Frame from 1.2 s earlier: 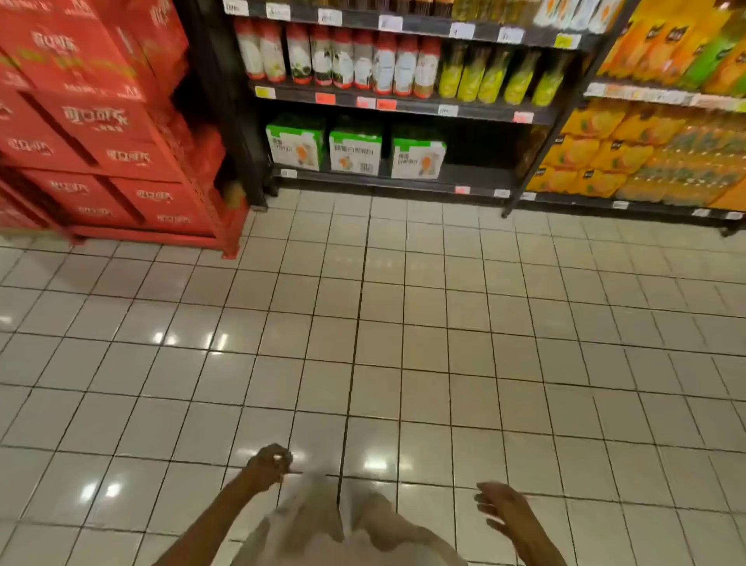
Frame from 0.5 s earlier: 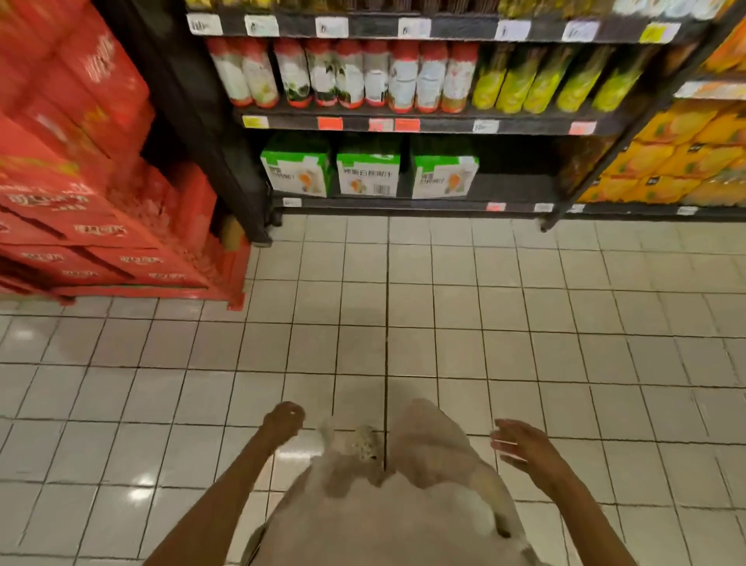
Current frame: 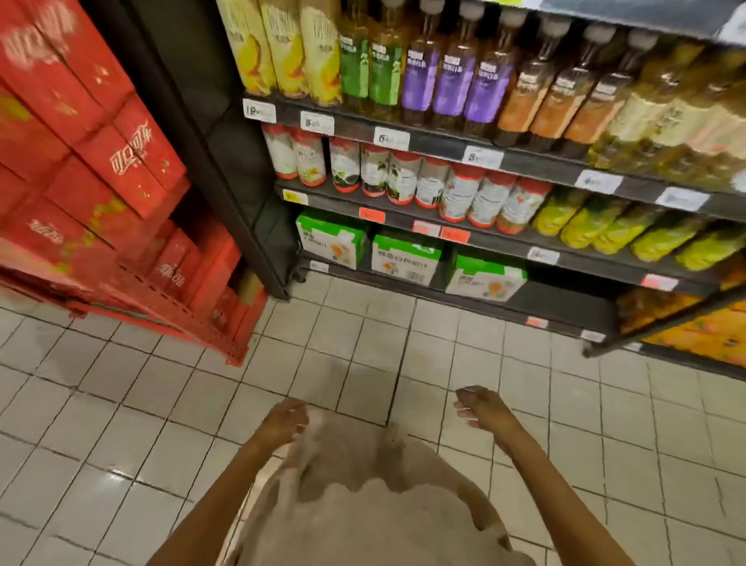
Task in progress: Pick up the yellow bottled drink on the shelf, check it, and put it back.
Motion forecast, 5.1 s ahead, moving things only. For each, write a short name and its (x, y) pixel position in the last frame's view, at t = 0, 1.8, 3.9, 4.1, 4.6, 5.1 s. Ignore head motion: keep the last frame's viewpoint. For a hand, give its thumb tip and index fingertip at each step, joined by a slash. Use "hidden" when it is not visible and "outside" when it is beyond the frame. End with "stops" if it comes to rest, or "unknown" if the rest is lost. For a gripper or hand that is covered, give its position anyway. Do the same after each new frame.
yellow pineapple juice bottle: (248, 47) (228, 11) (211, 33) (212, 38) (231, 79) (229, 83)
left hand: (307, 414)/(311, 413) (259, 52)/(232, 46) (193, 50)/(234, 65) (195, 50)/(249, 67) (208, 75)/(246, 93) (207, 82)/(261, 111)
right hand: (456, 392)/(455, 393) (245, 23)/outside outside outside outside/(223, 23) (221, 2)/(221, 26)

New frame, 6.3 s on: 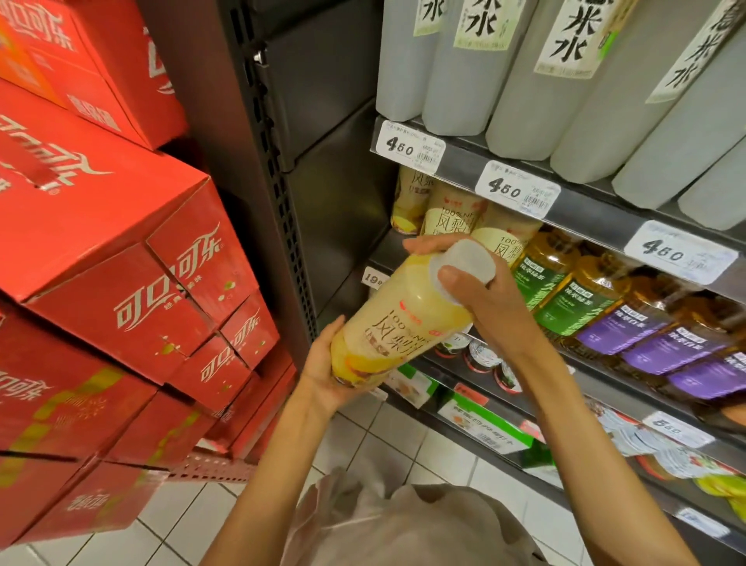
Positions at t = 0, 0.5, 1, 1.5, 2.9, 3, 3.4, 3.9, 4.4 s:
yellow pineapple juice bottle: (402, 319) (426, 353) (436, 355) (428, 368) (441, 340) (440, 338) (415, 302) (394, 237) (385, 213)
left hand: (346, 318)/(378, 327) (355, 333)/(373, 354) (362, 375)/(400, 384) (399, 380)/(426, 377) (423, 330)/(441, 335) (417, 327)/(435, 330) (415, 312)/(398, 306) (407, 289)/(378, 255) (402, 264)/(369, 233)
right hand: (432, 267)/(414, 253) (507, 291)/(487, 296) (503, 244)/(473, 254) (481, 238)/(440, 244) (456, 237)/(443, 240) (444, 249)/(445, 240) (398, 261)/(428, 232) (374, 221)/(401, 193) (367, 205)/(394, 172)

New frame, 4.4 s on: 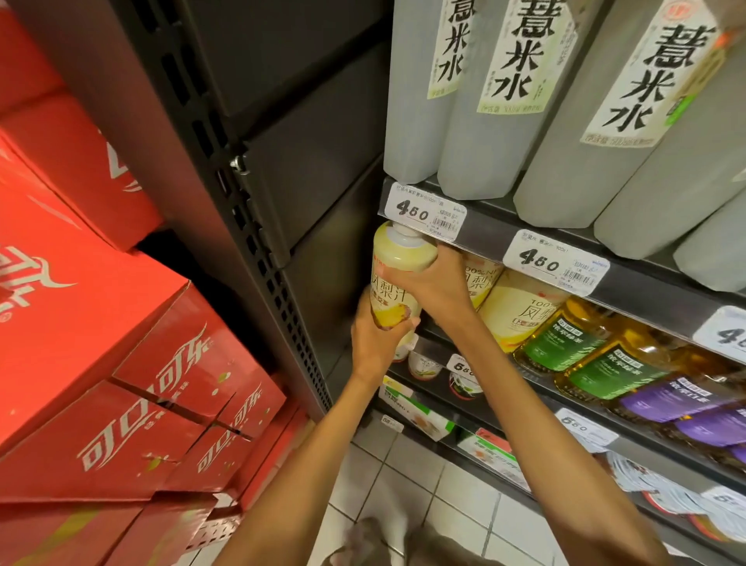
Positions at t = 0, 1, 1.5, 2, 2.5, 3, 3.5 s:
yellow pineapple juice bottle: (479, 279) hidden hidden (453, 296) (454, 308) (436, 378) (467, 445)
left hand: (418, 322)/(379, 284) (416, 309)/(385, 279) (445, 327)/(427, 298) (447, 330)/(448, 311) (417, 327)/(432, 335) (367, 384)/(402, 390) (391, 444)/(434, 451)
right hand: (377, 267)/(406, 227) (420, 259)/(433, 252) unknown

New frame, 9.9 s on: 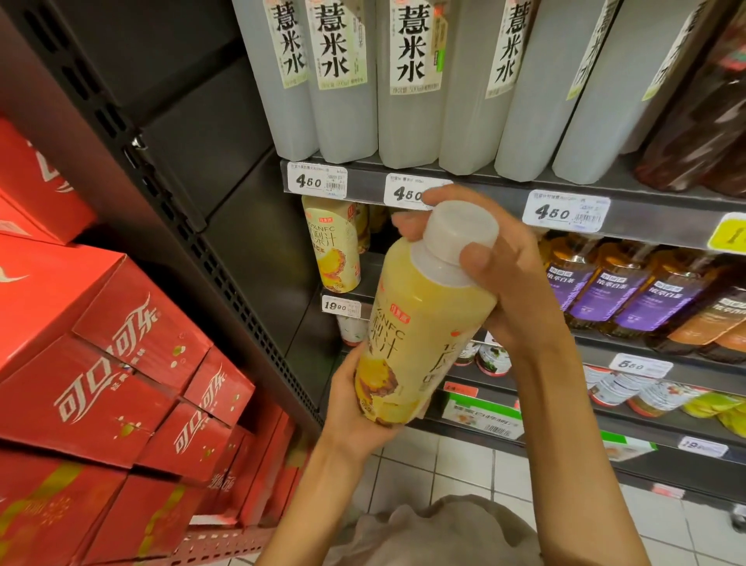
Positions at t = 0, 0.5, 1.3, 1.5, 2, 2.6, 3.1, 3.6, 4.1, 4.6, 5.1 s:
yellow pineapple juice bottle: (420, 321) (403, 328) (405, 305) (404, 306) (407, 311) (421, 320) (439, 358) (428, 355) (433, 361) (434, 344) (427, 337)
left hand: (388, 343)/(417, 338) (336, 323)/(350, 316) (355, 334)/(395, 332) (359, 329)/(396, 327) (370, 362)/(407, 345) (388, 344)/(424, 337) (406, 366)/(435, 353) (384, 362)/(424, 363) (395, 360)/(442, 392) (384, 339)/(413, 327) (380, 333)/(425, 333)
right hand: (456, 222)/(423, 185) (448, 259)/(387, 215) (440, 241)/(427, 188) (412, 232)/(423, 192) (487, 192)/(427, 196) (468, 229)/(438, 211) (515, 240)/(453, 243) (470, 246)/(443, 244) (491, 228)/(436, 240) (497, 215)/(452, 237) (469, 221)/(435, 220)

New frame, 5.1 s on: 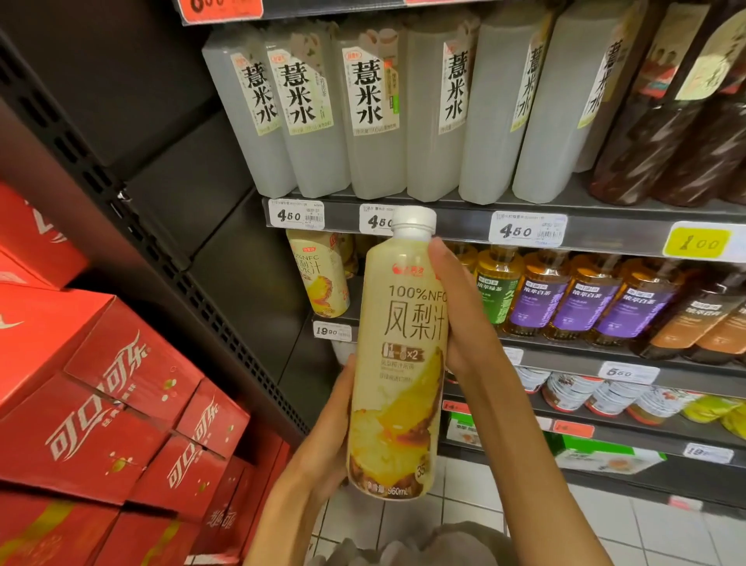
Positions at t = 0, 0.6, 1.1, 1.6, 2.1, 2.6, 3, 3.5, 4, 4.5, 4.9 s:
yellow pineapple juice bottle: (400, 356) (399, 359) (406, 363) (402, 358) (402, 340) (415, 333) (410, 324) (396, 320) (373, 350) (364, 303) (362, 293)
left hand: (356, 354)/(402, 352) (377, 343)/(417, 344) (385, 365)/(415, 356) (354, 355)/(408, 360) (371, 387)/(408, 370) (374, 357)/(409, 353) (375, 351)/(398, 350) (351, 342)/(371, 335) (347, 379)/(377, 379) (347, 323)/(363, 327) (345, 299)/(363, 297)
right hand: (426, 246)/(401, 245) (453, 221)/(403, 230) (429, 240)/(408, 245) (425, 241)/(407, 237) (436, 227)/(418, 216) (414, 269)/(419, 215) (434, 267)/(414, 221) (405, 300)/(413, 221) (351, 313)/(373, 272) (341, 276)/(371, 244) (335, 272)/(372, 236)

